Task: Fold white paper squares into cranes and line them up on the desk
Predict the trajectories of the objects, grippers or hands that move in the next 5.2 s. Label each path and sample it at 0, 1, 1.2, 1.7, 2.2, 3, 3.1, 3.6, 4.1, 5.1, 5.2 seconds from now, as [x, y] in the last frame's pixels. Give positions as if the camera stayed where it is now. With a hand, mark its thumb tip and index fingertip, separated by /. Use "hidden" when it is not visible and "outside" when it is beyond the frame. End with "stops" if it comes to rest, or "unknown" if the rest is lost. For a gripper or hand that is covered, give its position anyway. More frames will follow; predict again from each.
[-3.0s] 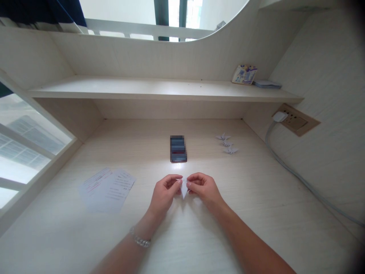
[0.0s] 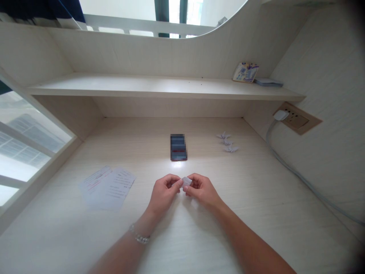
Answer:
partly folded white origami paper: [186, 182] [184, 180] [184, 180] [184, 177] [184, 180] [181, 178] [183, 178] [187, 174] [184, 176] [186, 183] [186, 184]
left hand: [183, 182]/[183, 183] [183, 182]/[182, 176] [175, 175]/[176, 169] [180, 179]/[179, 174] [181, 180]/[179, 175] [181, 181]/[182, 168] [182, 182]/[182, 168] [183, 181]/[183, 181] [183, 181]/[185, 178] stops
right hand: [183, 187]/[184, 184] [188, 177]/[187, 182] [190, 176]/[188, 179] [191, 178]/[189, 175] [188, 182]/[189, 181] [185, 183]/[185, 182] [186, 182]/[185, 182] [188, 177]/[189, 179] stops

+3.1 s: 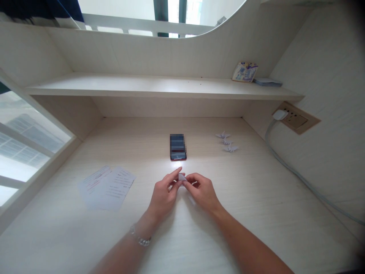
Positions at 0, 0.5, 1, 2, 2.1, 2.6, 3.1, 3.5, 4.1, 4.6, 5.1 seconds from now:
left hand: [181, 182]/[182, 168] [182, 181]/[182, 181] [182, 181]/[184, 178] [182, 182]/[186, 179] [183, 182]/[186, 179] [182, 183]/[188, 177] [185, 185]/[192, 176] [183, 183]/[183, 180] stops
right hand: [185, 181]/[184, 182] [188, 177]/[189, 178] [186, 179]/[185, 181] [187, 178]/[186, 180] [188, 178]/[186, 180] [189, 176]/[187, 177] [192, 173]/[190, 174] [192, 172]/[192, 173] [188, 178]/[186, 178] [187, 180]/[185, 180] [186, 180]/[184, 180]

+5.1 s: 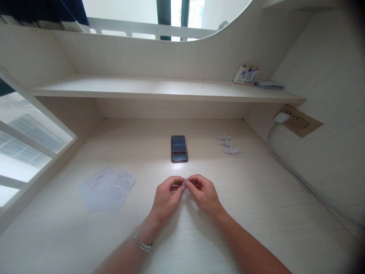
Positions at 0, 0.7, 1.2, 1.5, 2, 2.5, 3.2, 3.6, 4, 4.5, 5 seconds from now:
partly folded white origami paper: [186, 182] [187, 189] [183, 184] [184, 186] [183, 190] [182, 187] [183, 186] [184, 191] [183, 191] [183, 182] [182, 185]
left hand: [186, 186]/[186, 182] [188, 190]/[186, 183] [184, 185]/[180, 178] [186, 186]/[186, 183] [184, 183]/[183, 185] [180, 180]/[181, 182] [182, 183]/[181, 185] [184, 183]/[184, 187] [182, 183]/[182, 186] [184, 184]/[184, 185] [170, 173]/[171, 177]
right hand: [188, 183]/[186, 182] [189, 181]/[188, 184] [184, 187]/[184, 186] [185, 187]/[185, 189] [183, 188]/[185, 192] [180, 190]/[182, 191] [183, 190]/[184, 193] [186, 185]/[187, 189] [185, 185]/[185, 189] [183, 187]/[185, 187] [183, 191]/[184, 189]

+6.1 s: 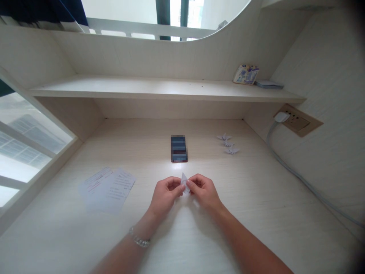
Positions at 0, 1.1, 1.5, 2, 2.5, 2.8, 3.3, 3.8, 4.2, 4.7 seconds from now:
partly folded white origami paper: [185, 182] [184, 182] [180, 188] [181, 182] [180, 181] [182, 185] [184, 183] [181, 182] [177, 181] [179, 186]
left hand: [186, 185]/[186, 185] [182, 181]/[187, 181] [179, 180]/[181, 182] [179, 180]/[179, 179] [182, 182]/[178, 178] [184, 182]/[177, 176] [185, 184]/[180, 176] [181, 181]/[181, 184] [176, 177]/[176, 180] [178, 179]/[177, 183]
right hand: [187, 182]/[188, 186] [184, 187]/[184, 185] [185, 195]/[180, 191] [182, 189]/[183, 188] [183, 189]/[190, 188] [184, 185]/[184, 185] [187, 181]/[187, 186] [181, 188]/[182, 188] [182, 190]/[184, 194] [181, 190]/[184, 194]

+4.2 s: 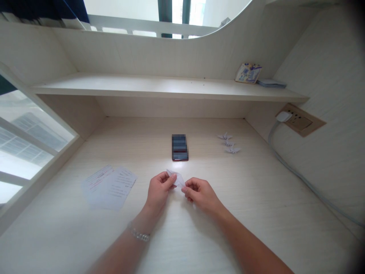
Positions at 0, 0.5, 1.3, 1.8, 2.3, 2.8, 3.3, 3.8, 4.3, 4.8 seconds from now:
partly folded white origami paper: [179, 180] [180, 185] [177, 179] [186, 177] [187, 179] [186, 180] [186, 183] [185, 185] [181, 184] [181, 180]
left hand: [177, 176]/[178, 179] [179, 177]/[179, 182] [173, 173]/[173, 175] [183, 179]/[182, 174] [184, 181]/[182, 175] [184, 182]/[182, 177] [185, 184]/[186, 180] [182, 183]/[184, 179] [180, 177]/[181, 179] [180, 178]/[180, 177]
right hand: [183, 188]/[185, 192] [182, 188]/[185, 192] [189, 181]/[189, 177] [190, 180]/[185, 177] [190, 179]/[190, 174] [189, 180]/[191, 175] [188, 182]/[191, 178] [186, 187]/[185, 185] [189, 190]/[182, 188] [186, 185]/[187, 185]

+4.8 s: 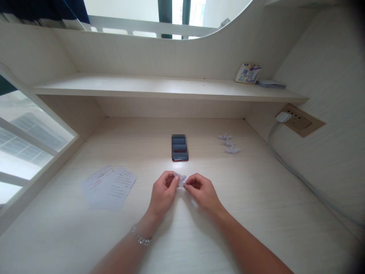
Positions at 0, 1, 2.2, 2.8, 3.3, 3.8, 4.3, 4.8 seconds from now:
left hand: [180, 178]/[180, 177] [180, 178]/[174, 172] [182, 181]/[177, 174] [181, 178]/[180, 171] [189, 189]/[186, 178] [186, 184]/[184, 183] [177, 175]/[182, 179] [177, 176]/[179, 174]
right hand: [186, 185]/[187, 185] [186, 183]/[187, 183] [184, 186]/[185, 191] [187, 182]/[189, 187] [188, 182]/[188, 186] [189, 181]/[188, 185] [189, 180]/[188, 180] [194, 175]/[193, 173]

